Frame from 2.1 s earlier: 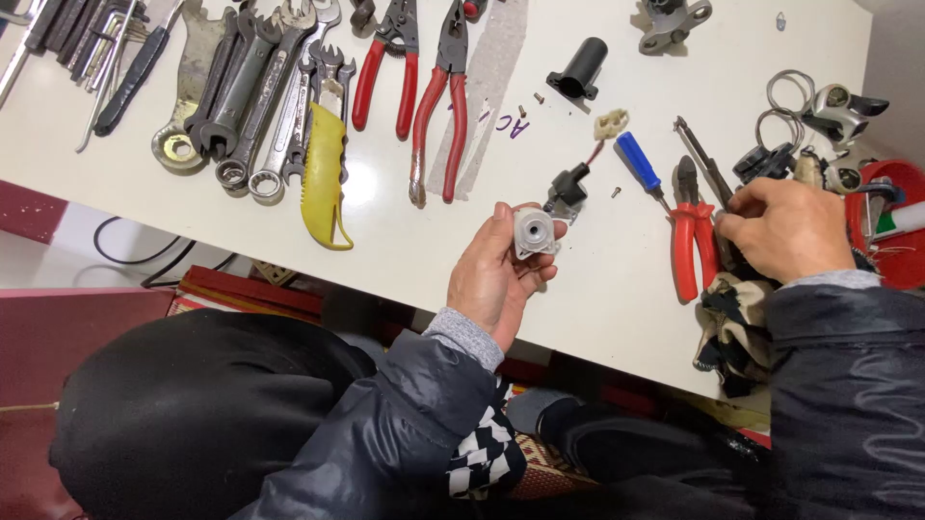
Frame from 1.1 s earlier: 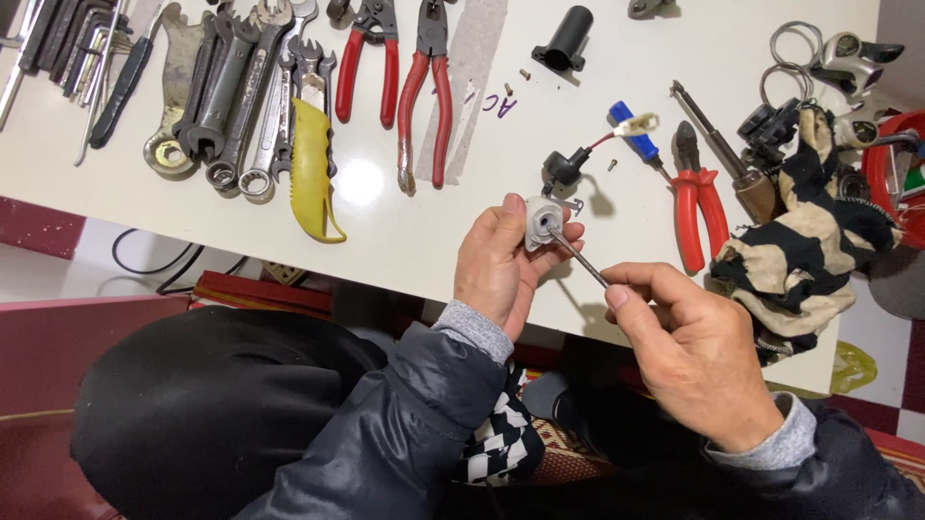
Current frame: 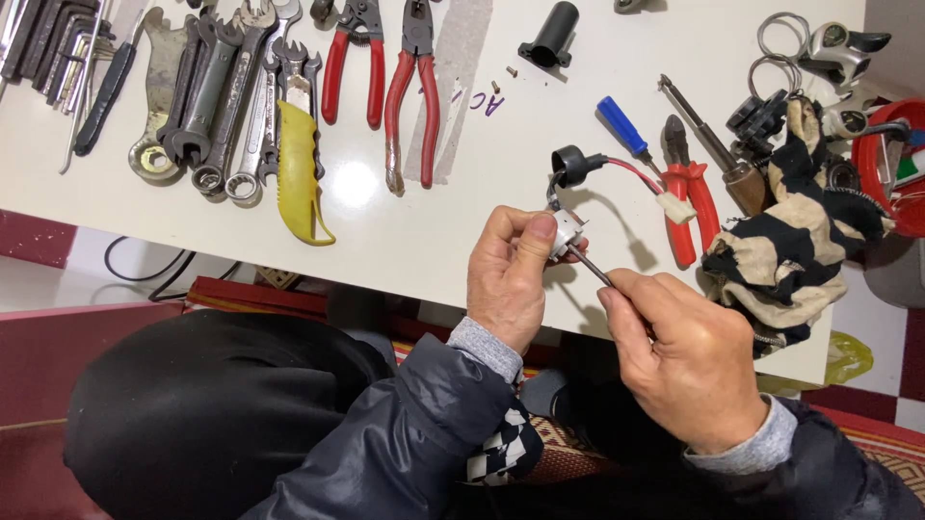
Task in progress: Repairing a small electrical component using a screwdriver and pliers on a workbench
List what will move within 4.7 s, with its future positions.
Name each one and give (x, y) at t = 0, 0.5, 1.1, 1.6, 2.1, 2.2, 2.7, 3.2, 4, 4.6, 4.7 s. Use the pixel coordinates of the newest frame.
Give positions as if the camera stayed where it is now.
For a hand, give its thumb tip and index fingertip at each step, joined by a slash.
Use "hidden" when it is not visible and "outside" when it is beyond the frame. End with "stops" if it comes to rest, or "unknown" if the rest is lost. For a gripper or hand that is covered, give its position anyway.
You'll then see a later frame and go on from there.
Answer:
white switch housing with wires and black cap: (564, 234) (581, 230) (597, 233) (607, 233) (615, 235) (612, 234) (628, 238) (629, 239) (676, 265) (649, 242) (647, 238)
orange-handled screwdriver: (611, 286) (624, 284) (624, 304) (632, 303) (637, 299) (636, 304) (657, 296) (670, 286) (684, 286) (694, 286) (693, 287)
left hand: (547, 219)/(550, 231) (570, 228)/(567, 219) (579, 227)/(585, 220) (587, 226)/(593, 219) (595, 231)/(603, 220) (594, 228)/(599, 220) (640, 265)/(627, 213) (660, 272)/(613, 199) (687, 315)/(669, 219) (673, 283)/(642, 208) (677, 279)/(642, 209)
right hand: (610, 293)/(609, 283) (625, 290)/(617, 270) (634, 296)/(592, 302) (651, 288)/(603, 304) (650, 297)/(609, 301) (650, 292)/(599, 310) (657, 304)/(623, 321) (659, 284)/(672, 265) (717, 325)/(672, 370) (684, 290)/(692, 275) (685, 291)/(693, 267)

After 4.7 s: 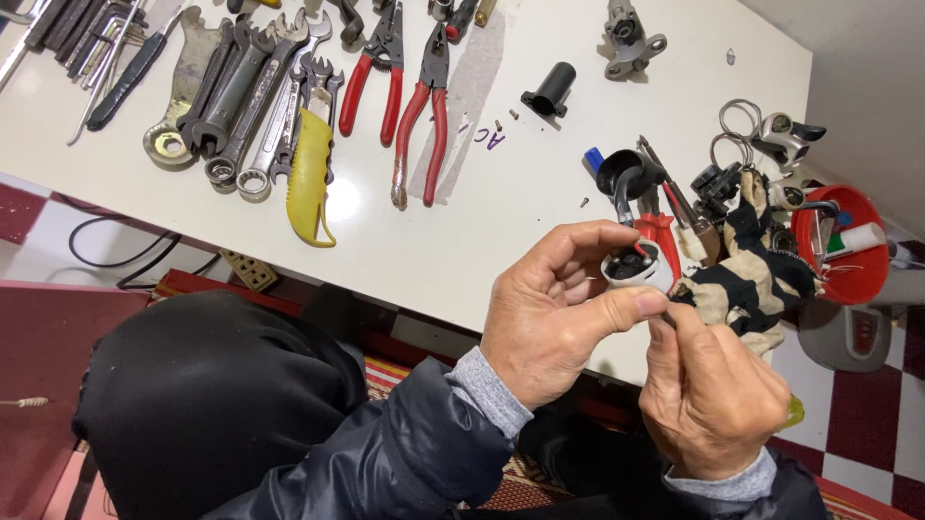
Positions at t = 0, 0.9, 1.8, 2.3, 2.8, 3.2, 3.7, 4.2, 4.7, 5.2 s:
white switch housing with wires and black cap: (636, 269) (622, 261) (619, 262) (624, 265) (617, 262) (628, 266) (621, 263) (564, 241) (555, 239) (600, 250)
orange-handled screwdriver: (668, 318) (656, 323) (656, 314) (656, 329) (652, 313) (655, 329) (665, 333) (616, 288) (624, 287) (624, 287)
black and beige checkered rag: (739, 292) (739, 292) (739, 292) (739, 292) (739, 292) (739, 292) (739, 292) (739, 292) (762, 314) (844, 316)
left hand: (659, 306)/(633, 244) (633, 290)/(617, 241) (627, 284)/(610, 240) (630, 293)/(621, 247) (628, 283)/(613, 242) (632, 296)/(616, 231) (629, 293)/(606, 234) (594, 262)/(560, 210) (583, 262)/(550, 206) (613, 284)/(596, 223)
right hand: (661, 321)/(668, 301) (654, 337)/(657, 303) (653, 323)/(659, 291) (672, 339)/(621, 307) (651, 322)/(661, 291) (663, 346)/(638, 316) (651, 338)/(655, 303) (615, 296)/(619, 283) (692, 308)/(747, 278) outside

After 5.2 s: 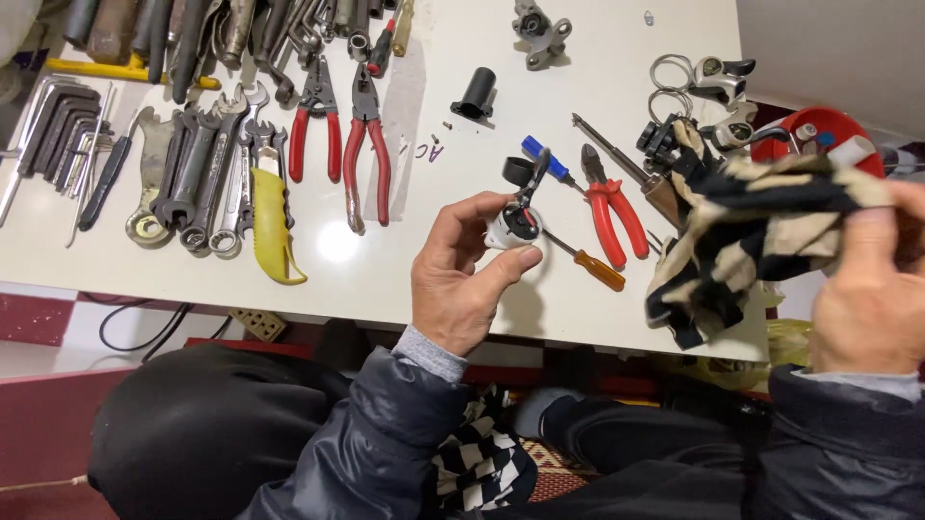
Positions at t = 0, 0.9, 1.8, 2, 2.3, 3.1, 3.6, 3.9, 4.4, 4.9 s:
white switch housing with wires and black cap: (515, 227) (559, 271) (563, 261) (568, 266) (523, 236) (516, 229) (507, 235) (519, 241) stops
black and beige checkered rag: (759, 231) (600, 282) (615, 280) (630, 281) (720, 247) (731, 232) stops
left hand: (534, 254)/(505, 204) (579, 287)/(553, 231) (581, 286)/(553, 235) (583, 293)/(560, 239) (527, 251)/(509, 211) (501, 236)/(507, 200) (489, 238)/(505, 206) (505, 244)/(520, 210) (503, 239)/(519, 211) (510, 235)/(526, 216)
right hand: (876, 198)/(870, 189) (608, 276)/(598, 264) (609, 267)/(596, 259) (613, 249)/(605, 238) (800, 197)/(799, 184) (628, 267)/(640, 227) (631, 262)/(641, 215) (643, 248)/(657, 218) (656, 247)/(633, 226) (649, 235)/(632, 226)

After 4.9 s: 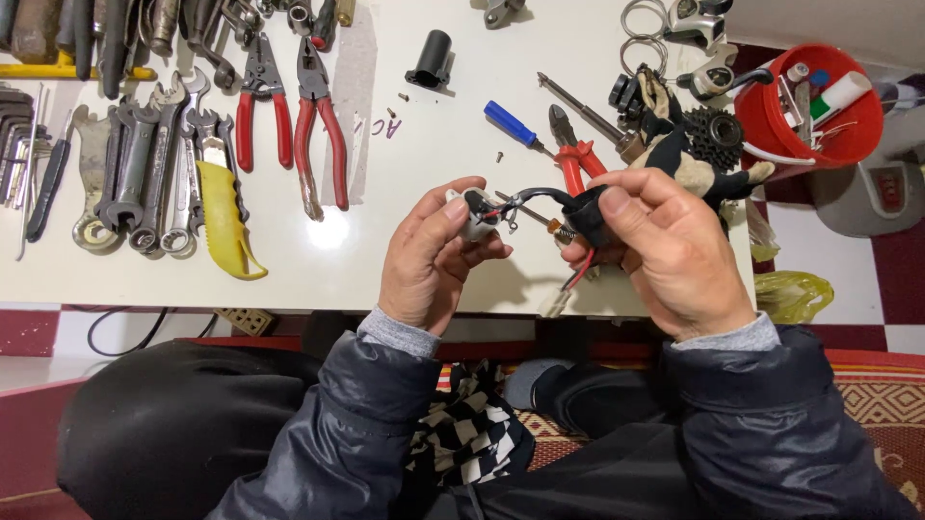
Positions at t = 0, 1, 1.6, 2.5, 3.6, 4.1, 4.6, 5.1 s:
white switch housing with wires and black cap: (476, 211) (501, 226) (528, 239) (531, 252) (551, 227) (553, 238) stops
left hand: (463, 206)/(482, 185) (472, 208)/(519, 207) (504, 240)/(531, 198) (518, 259)/(534, 217) (542, 254)/(539, 203) (540, 262)/(546, 215) (531, 263)/(543, 215) (531, 265)/(544, 219)
right hand: (607, 194)/(593, 187) (603, 223)/(568, 204) (556, 249)/(557, 230) (544, 261)/(553, 235) (561, 249)/(564, 189) (555, 256)/(558, 214) (555, 255)/(564, 215) (549, 259)/(563, 220)

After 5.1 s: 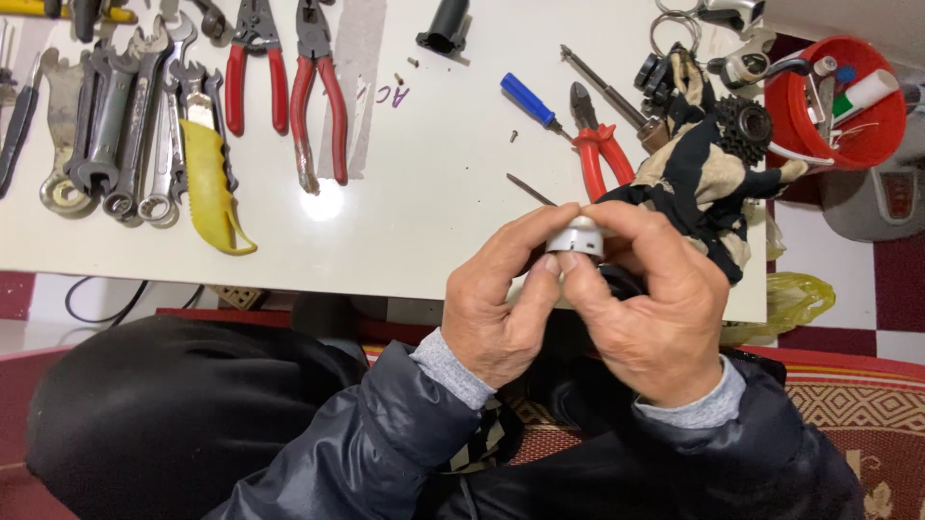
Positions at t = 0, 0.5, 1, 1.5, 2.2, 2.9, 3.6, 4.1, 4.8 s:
white switch housing with wires and black cap: (575, 240) (583, 247) (583, 227) (569, 224) (583, 223) (585, 231) (576, 232) (544, 211) (535, 209)
left hand: (549, 261)/(568, 211) (554, 265)/(575, 219) (565, 251)/(569, 203) (546, 233)/(552, 196) (568, 253)/(573, 195) (578, 259)/(583, 197) (550, 234)/(568, 203) (513, 201)/(543, 189) (503, 199)/(538, 207)
right hand: (568, 254)/(587, 212) (576, 259)/(603, 223) (594, 243)/(588, 208) (599, 235)/(579, 197) (591, 237)/(586, 208) (598, 246)/(594, 206) (608, 221)/(583, 210) (578, 247)/(563, 215) (585, 243)/(568, 214)

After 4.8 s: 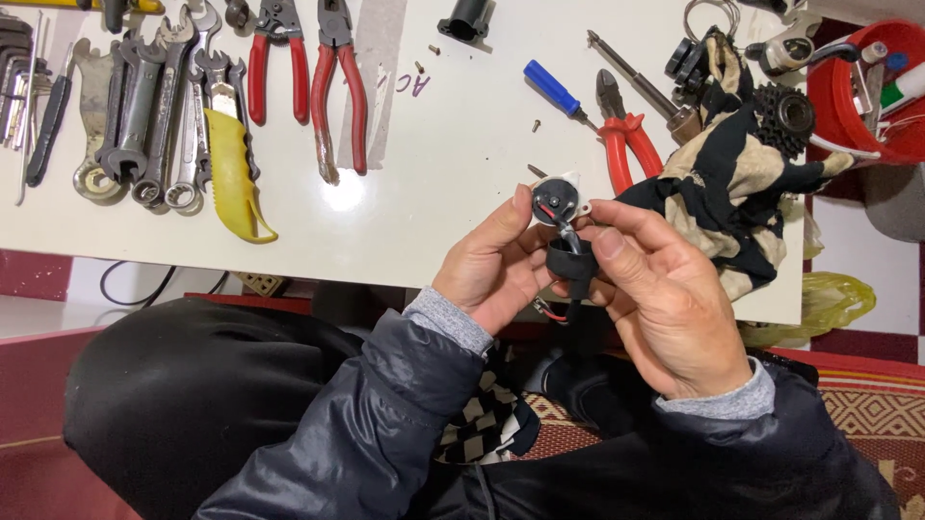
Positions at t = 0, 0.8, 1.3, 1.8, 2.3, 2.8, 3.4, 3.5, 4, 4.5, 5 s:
white switch housing with wires and black cap: (555, 202) (591, 227) (605, 228) (611, 232) (604, 234) (616, 221) (618, 228) (621, 228) (638, 215) stops
left hand: (522, 192)/(559, 200) (567, 214)/(569, 214) (592, 249)/(599, 196) (600, 257)/(608, 207) (593, 257)/(603, 215) (596, 245)/(602, 201) (593, 252)/(605, 199) (606, 257)/(608, 197) (565, 203)/(578, 183) (600, 245)/(605, 204) (584, 222)/(601, 212)
right hand: (606, 239)/(589, 208) (591, 241)/(591, 199) (616, 247)/(625, 203) (623, 251)/(628, 209) (617, 251)/(624, 213) (622, 234)/(633, 194) (619, 251)/(638, 199) (626, 247)/(643, 201) (658, 212)/(655, 200) (662, 222)/(655, 193) (626, 255)/(653, 186)

